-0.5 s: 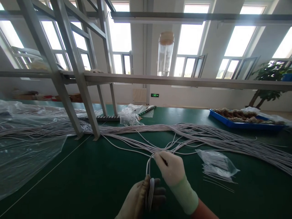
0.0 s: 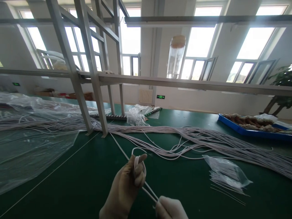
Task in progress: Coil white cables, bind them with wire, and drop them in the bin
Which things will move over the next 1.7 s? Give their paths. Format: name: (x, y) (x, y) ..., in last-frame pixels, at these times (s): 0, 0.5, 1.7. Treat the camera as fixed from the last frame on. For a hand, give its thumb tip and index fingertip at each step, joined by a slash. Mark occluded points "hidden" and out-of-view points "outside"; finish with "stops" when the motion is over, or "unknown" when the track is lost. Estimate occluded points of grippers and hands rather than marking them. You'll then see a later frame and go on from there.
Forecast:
white cable: (139, 170) (142, 184) (153, 192)
left hand: (135, 160)/(145, 160) (139, 165)/(150, 167) (155, 176)/(165, 185)

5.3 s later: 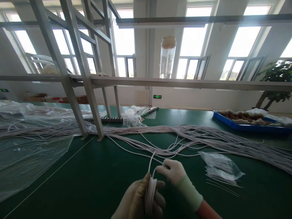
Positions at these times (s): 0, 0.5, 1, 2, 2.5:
white cable: (150, 193) (149, 176) (136, 171) (149, 174) (136, 174)
left hand: (153, 178)/(160, 184) (150, 179)/(148, 172) (130, 153)/(145, 158) (149, 182)/(148, 173) (132, 158)/(143, 159)
right hand: (157, 168)/(163, 173) (147, 188)/(146, 197) (155, 187)/(158, 197) (146, 187)/(145, 185) unknown

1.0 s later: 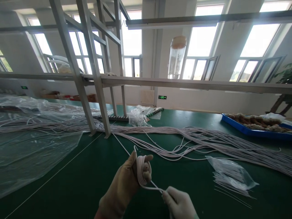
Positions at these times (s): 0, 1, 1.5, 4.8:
white cable: (141, 171) (155, 175) (141, 174) (162, 186)
left hand: (137, 153)/(151, 158) (154, 183)/(154, 174) (138, 157)/(149, 160) (168, 191)/(159, 170)
right hand: (160, 188)/(163, 199) (151, 187)/(150, 186) unknown

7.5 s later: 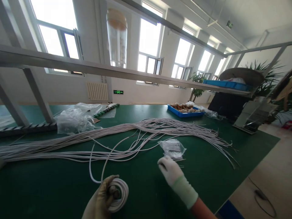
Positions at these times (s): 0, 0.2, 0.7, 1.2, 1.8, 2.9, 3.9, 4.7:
white cable: (117, 194) (118, 194) (119, 197) (120, 198) (123, 202) (122, 201) (122, 198) (120, 201)
thin white wire tie: hidden hidden (161, 162) (136, 177) (120, 196) (128, 179) (123, 178) (130, 177)
left hand: (110, 196)/(114, 177) (112, 196)/(113, 177) (116, 201)/(118, 178) (119, 205)/(120, 178) (123, 205)/(122, 181) (121, 207)/(119, 188) unknown
right hand: (161, 168)/(157, 167) (174, 166)/(172, 166) (165, 169)/(161, 167) (142, 182)/(138, 182) (126, 192)/(123, 188) (125, 189)/(120, 181) (126, 177)/(122, 178) (133, 166)/(130, 171)

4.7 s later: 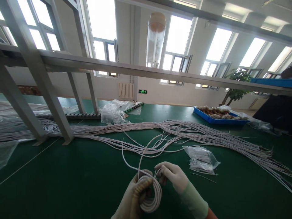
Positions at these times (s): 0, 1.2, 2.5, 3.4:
thin white wire tie: (157, 173) (157, 183) (158, 181) (159, 180)
left hand: (151, 176)/(152, 174) (157, 183)/(155, 176) (157, 181)/(153, 168) (155, 180)/(152, 167)
right hand: (161, 164)/(157, 168) (158, 186)/(160, 191) (161, 172)/(157, 176) (162, 181)/(156, 176)

